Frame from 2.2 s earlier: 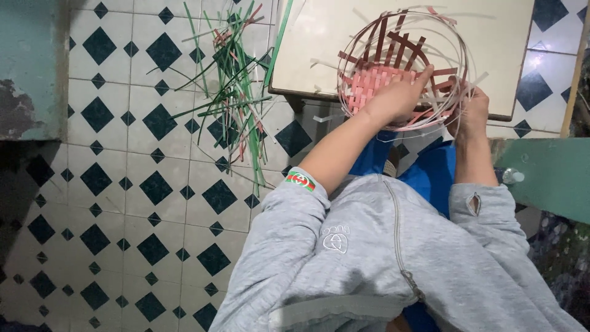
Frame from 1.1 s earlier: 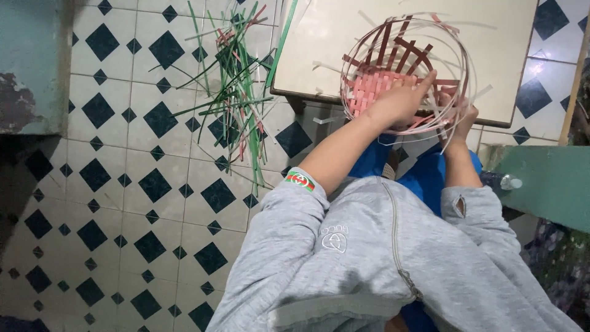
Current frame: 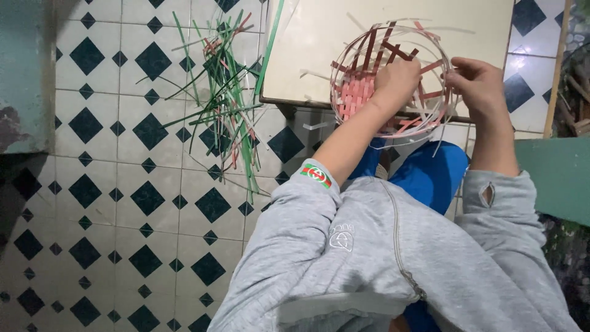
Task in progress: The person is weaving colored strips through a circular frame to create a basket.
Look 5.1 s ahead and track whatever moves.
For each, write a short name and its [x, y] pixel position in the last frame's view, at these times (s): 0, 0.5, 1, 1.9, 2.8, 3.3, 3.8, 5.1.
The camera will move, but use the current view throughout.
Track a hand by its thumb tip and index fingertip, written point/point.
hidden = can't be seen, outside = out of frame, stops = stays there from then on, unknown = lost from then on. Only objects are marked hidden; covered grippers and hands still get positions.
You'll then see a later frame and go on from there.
pink woven strip basket: [393, 81] [392, 81] [394, 81] [395, 84] [386, 70] stops
left hand: [405, 72]/[411, 72] [407, 76]/[409, 82] [411, 79]/[408, 79] [412, 118]/[416, 99] [374, 101]/[410, 77] [379, 103]/[406, 72] [391, 116]/[404, 81] [375, 104]/[405, 79]
right hand: [443, 77]/[451, 60] [441, 72]/[445, 59] [431, 67]/[439, 63] [498, 73]/[495, 63] [468, 83]/[458, 80] [432, 73]/[432, 73] [440, 75]/[442, 76] [449, 61]/[441, 55]

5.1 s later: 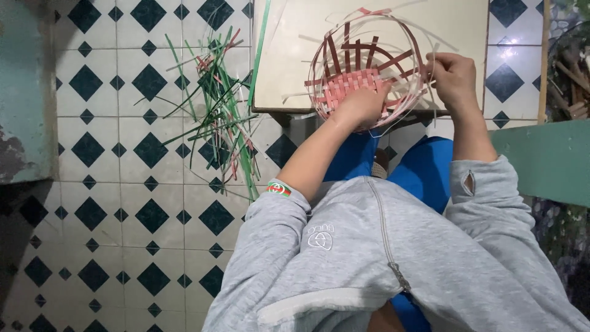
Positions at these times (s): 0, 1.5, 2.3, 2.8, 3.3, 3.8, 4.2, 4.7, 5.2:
pink woven strip basket: [371, 74] [369, 71] [359, 74] stops
left hand: [364, 109]/[391, 82] [376, 111]/[383, 76] [389, 82]/[404, 60] [385, 88]/[398, 67] [384, 87]/[400, 67] [380, 82]/[397, 70] [377, 88]/[401, 63] [364, 83]/[387, 74] [389, 78]/[387, 71]
right hand: [430, 62]/[422, 57] [405, 81]/[409, 72] [398, 81]/[392, 75] [396, 78]/[388, 72] [400, 73]/[390, 70] [398, 72]/[391, 73] [396, 81]/[390, 71] [440, 83]/[436, 77] [395, 124]/[406, 90]

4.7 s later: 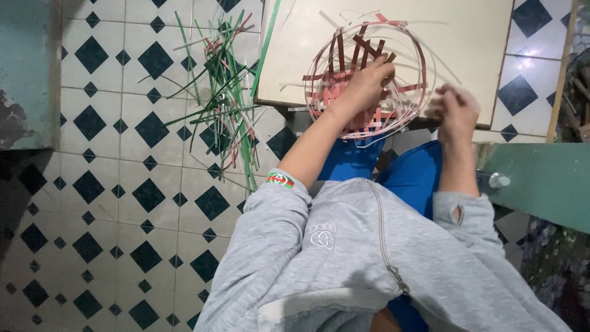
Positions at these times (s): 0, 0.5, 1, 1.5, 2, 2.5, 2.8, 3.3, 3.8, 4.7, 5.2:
pink woven strip basket: [367, 80] [366, 77] [374, 77] [371, 83] [392, 73] [372, 78] [370, 81] [373, 86] [370, 88] [371, 87] [368, 91]
left hand: [369, 85]/[394, 77] [395, 82]/[393, 75] [398, 99]/[409, 55] [316, 68]/[306, 57] [325, 75]/[322, 48] [336, 107]/[316, 90] [334, 104]/[302, 79] [367, 125]/[375, 103] [377, 132]/[379, 104] [368, 131]/[391, 87] [370, 118]/[383, 99]
right hand: [447, 92]/[443, 86] [396, 130]/[411, 96] [412, 105]/[423, 85] [437, 85]/[424, 83] [465, 65]/[459, 39] [417, 74]/[418, 53] [415, 72]/[417, 57] [420, 74]/[425, 58] [422, 77]/[422, 60] [410, 53]/[410, 44] [414, 64]/[408, 58]

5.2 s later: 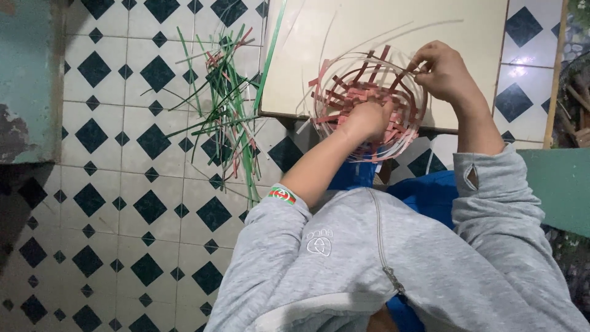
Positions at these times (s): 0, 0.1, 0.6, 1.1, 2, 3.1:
left hand: [373, 129]/[385, 111] [373, 133]/[393, 104] [377, 133]/[393, 103] [376, 134]/[398, 103] [375, 132]/[389, 108] [384, 114]/[385, 120]
right hand: [416, 77]/[409, 72] [422, 75]/[411, 72] [412, 50]/[409, 58] [441, 64]/[422, 65] [393, 42]/[393, 49] [399, 47]/[398, 53]

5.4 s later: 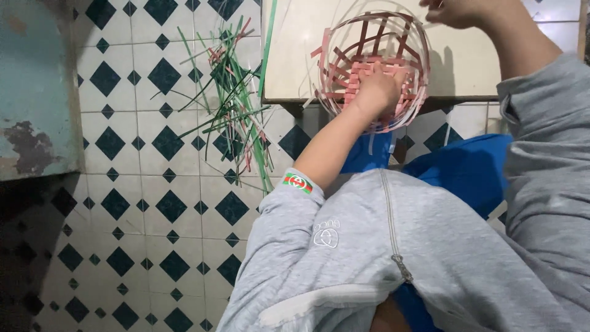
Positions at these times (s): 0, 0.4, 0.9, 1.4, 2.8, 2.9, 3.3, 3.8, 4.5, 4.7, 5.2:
left hand: [384, 104]/[407, 66] [386, 94]/[397, 78] [380, 102]/[400, 69] [379, 101]/[400, 70] stops
right hand: [422, 19]/[421, 6] [410, 22]/[415, 25] [402, 18]/[405, 7] outside/[405, 11] unknown

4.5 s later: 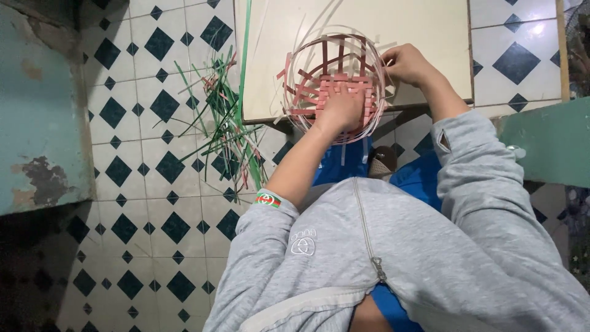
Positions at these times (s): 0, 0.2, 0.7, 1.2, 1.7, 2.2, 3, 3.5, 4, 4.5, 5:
pink woven strip basket: [336, 88] [335, 87] [336, 89] [335, 96] [332, 83] [350, 87] [351, 89] [362, 99] [369, 86] [368, 65] [370, 75]
left hand: [349, 111]/[364, 87] [349, 110]/[363, 87] [347, 114]/[364, 87] [298, 79]/[296, 72] [291, 101]/[268, 77] [304, 132]/[284, 110] [321, 64]/[329, 35] [327, 74]/[309, 38] [329, 99]/[310, 73] [377, 91]/[382, 62] [373, 143]/[373, 131]
right hand: [372, 73]/[375, 71] [376, 71]/[380, 77] [385, 68]/[380, 72] [397, 104]/[389, 101] [383, 95]/[385, 84] [393, 87]/[406, 64] [380, 148]/[375, 133] [392, 154]/[385, 147] [437, 100]/[441, 86] [414, 123]/[411, 111] [501, 79]/[500, 69]

